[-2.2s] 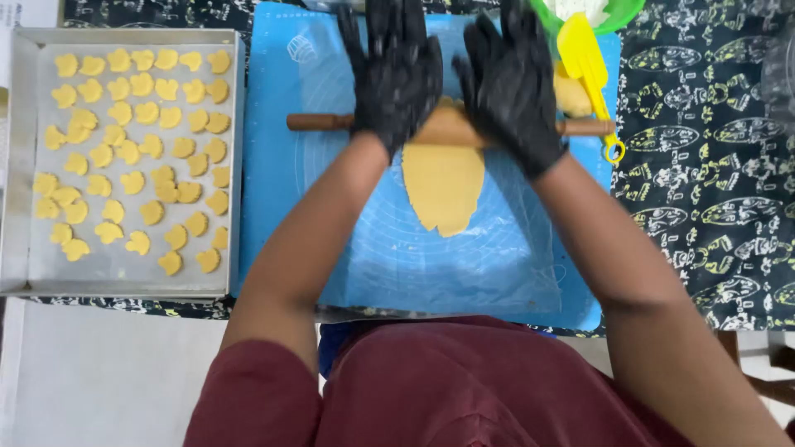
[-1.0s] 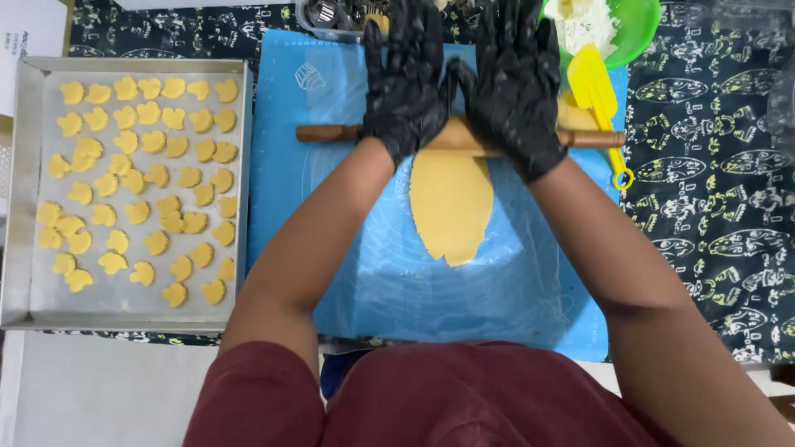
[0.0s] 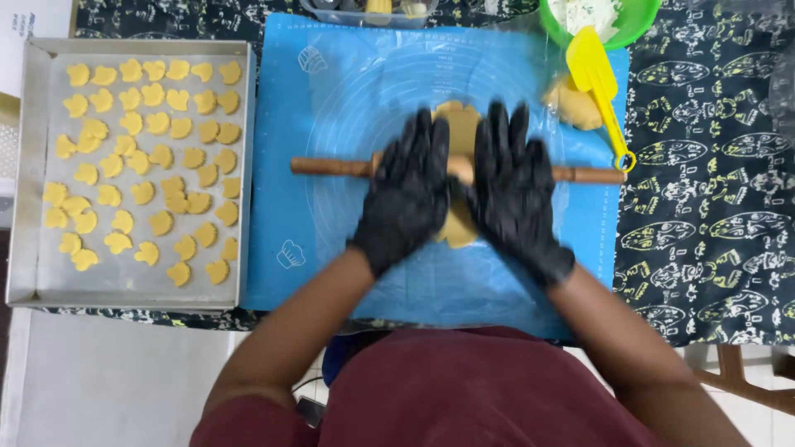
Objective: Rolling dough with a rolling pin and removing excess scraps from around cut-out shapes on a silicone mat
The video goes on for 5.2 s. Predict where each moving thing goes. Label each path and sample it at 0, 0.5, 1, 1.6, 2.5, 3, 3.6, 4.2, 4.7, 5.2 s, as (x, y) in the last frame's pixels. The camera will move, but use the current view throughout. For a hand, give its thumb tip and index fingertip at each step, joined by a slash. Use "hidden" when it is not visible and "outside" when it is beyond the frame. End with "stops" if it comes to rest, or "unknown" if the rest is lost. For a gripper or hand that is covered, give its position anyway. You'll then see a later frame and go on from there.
wooden rolling pin: (457, 170) (460, 135) (459, 202) (458, 237) (456, 158) (457, 158) (454, 159) (457, 209) (459, 151) (459, 204)
left hand: (449, 183)/(444, 125) (457, 93)/(430, 32) (441, 154)/(438, 106) (429, 224)/(419, 171) (440, 56)/(429, 10) (442, 64)/(429, 13) (451, 70)/(424, 65) (444, 204)/(437, 176) (453, 68)/(418, 9) (445, 181)/(426, 129)
right hand: (446, 172)/(483, 115) (460, 128)/(474, 83) (497, 140)/(512, 92) (467, 231)/(481, 169) (456, 98)/(481, 32) (462, 84)/(493, 26) (470, 66)/(502, 26) (478, 191)/(497, 196) (472, 114)/(503, 60) (470, 195)/(493, 134)

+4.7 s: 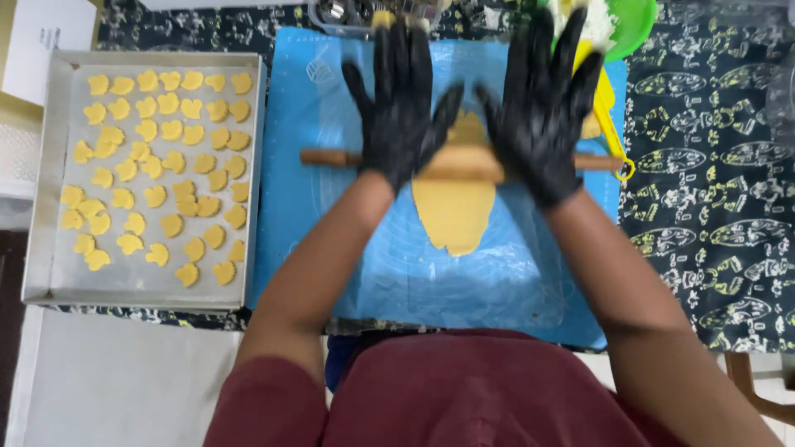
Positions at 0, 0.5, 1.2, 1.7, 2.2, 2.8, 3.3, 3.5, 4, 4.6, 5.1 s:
wooden rolling pin: (462, 161) (464, 213) (459, 150) (459, 167) (459, 192) (458, 175) (455, 178) (457, 145) (456, 226) (452, 149) (452, 252)
left hand: (457, 83)/(424, 28) (449, 190)/(430, 140) (453, 87)/(434, 40) (446, 124)/(427, 79) (451, 183)/(438, 131) (453, 158)/(431, 104) (444, 162)/(426, 109) (442, 78)/(405, 30) (429, 258)/(427, 212) (449, 99)/(414, 44) (409, 259)/(410, 221)
right hand: (475, 126)/(504, 76) (473, 204)/(494, 145) (448, 107)/(464, 55) (446, 131)/(467, 86) (452, 200)/(467, 147) (455, 168)/(467, 122) (452, 172)/(470, 118) (453, 121)/(472, 81) (474, 263)/(464, 223) (449, 132)/(460, 83) (464, 250)/(466, 226)

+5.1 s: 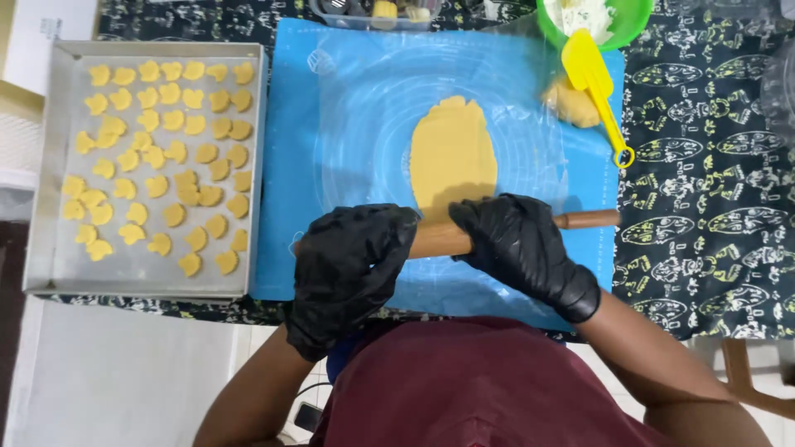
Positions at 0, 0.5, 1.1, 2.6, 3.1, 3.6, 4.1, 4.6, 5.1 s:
wooden rolling pin: (452, 235) (694, 148) (689, 163) (682, 165) stops
left hand: (409, 245)/(410, 208) (481, 223)/(476, 165) (482, 143)/(477, 85) (405, 109)/(402, 69) (358, 89)/(373, 57) (405, 108)/(403, 67) (408, 111)/(401, 69) (403, 109)/(401, 69) (399, 103)/(403, 66)
right hand: (463, 234)/(465, 211) (657, 179)/(695, 180) (661, 176)/(695, 197) (466, 163)/(433, 137) (445, 153)/(430, 110) (452, 162)/(444, 107) (386, 224)/(378, 155) (414, 235)/(404, 174) (417, 147)/(433, 86)

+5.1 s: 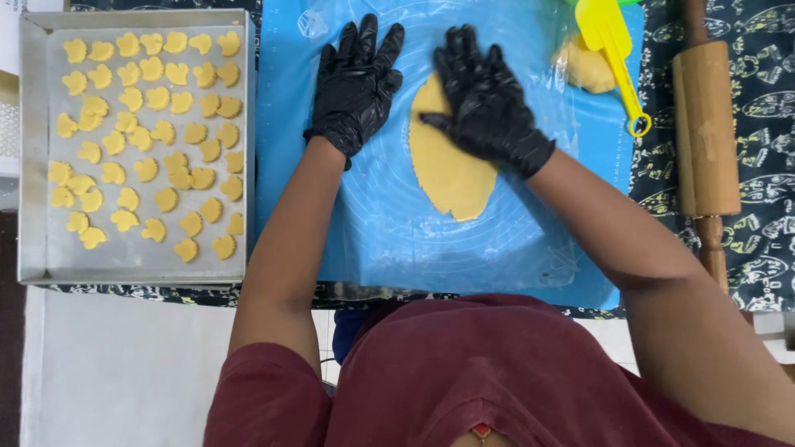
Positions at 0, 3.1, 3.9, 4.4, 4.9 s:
clear plastic sheet: (452, 142) (452, 142) (486, 128) (724, 147) (716, 124)
left hand: (397, 72)/(400, 30) (357, 118)/(313, 66) (544, 186)/(526, 116) (456, 160)/(443, 98) (351, 101)/(335, 55)
right hand: (417, 120)/(433, 51) (431, 91)/(431, 53) (492, 119)/(483, 91) (778, 92)/(769, 57) unknown

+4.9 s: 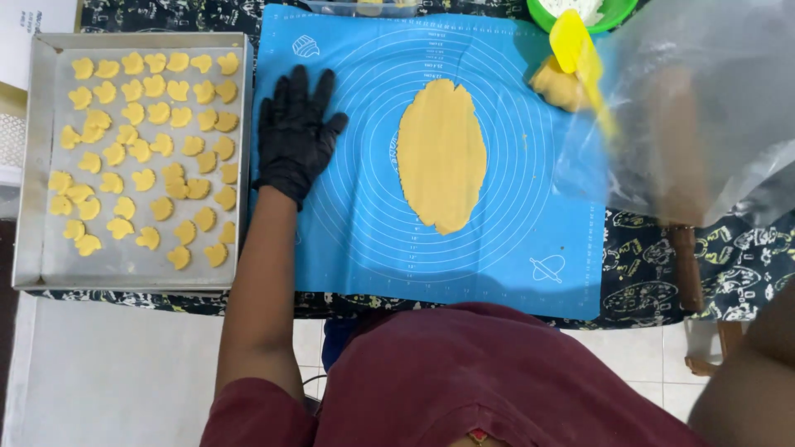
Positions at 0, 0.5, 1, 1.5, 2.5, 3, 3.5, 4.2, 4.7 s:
clear plastic sheet: (681, 139) (673, 118) (673, 118) (673, 118) (673, 122) (681, 121) (673, 128) (668, 119) (668, 119)
left hand: (342, 117)/(327, 74) (330, 162)/(307, 122) (378, 167)/(365, 129) (343, 214)/(323, 170) (401, 148)/(388, 107) (396, 134)/(391, 97) (404, 133)/(392, 92) (312, 46)/(313, 24) (280, 17)/outside

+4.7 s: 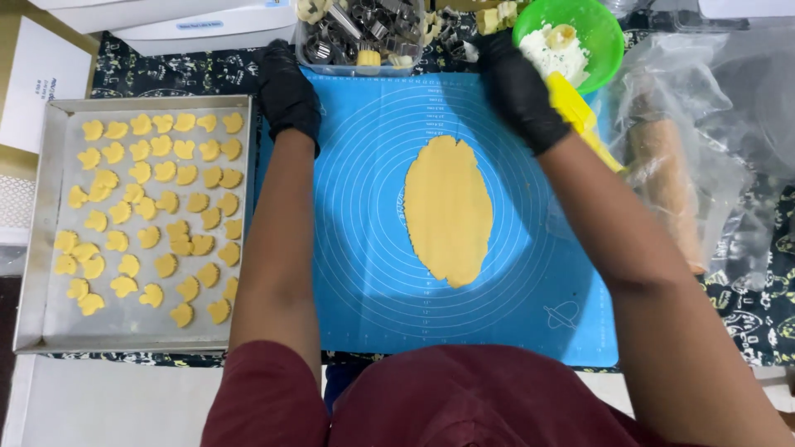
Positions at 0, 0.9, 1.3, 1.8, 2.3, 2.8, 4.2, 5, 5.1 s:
small metal cookie cutter: (562, 36) (540, 58) (538, 60) (549, 45) (495, 92) (405, 171) (435, 154) (431, 166) (430, 166)
left hand: (284, 70)/(275, 42) (375, 147)/(370, 121) (373, 147)/(370, 122) (375, 149)/(370, 126) (379, 148)/(377, 124) (386, 151)/(378, 125) (380, 152)/(379, 129) (389, 154)/(382, 127) (391, 155)/(382, 127)
right hand: (489, 59)/(481, 52) (564, 46)/(562, 42) (540, 57)/(552, 45) (556, 56)/(562, 46) unknown

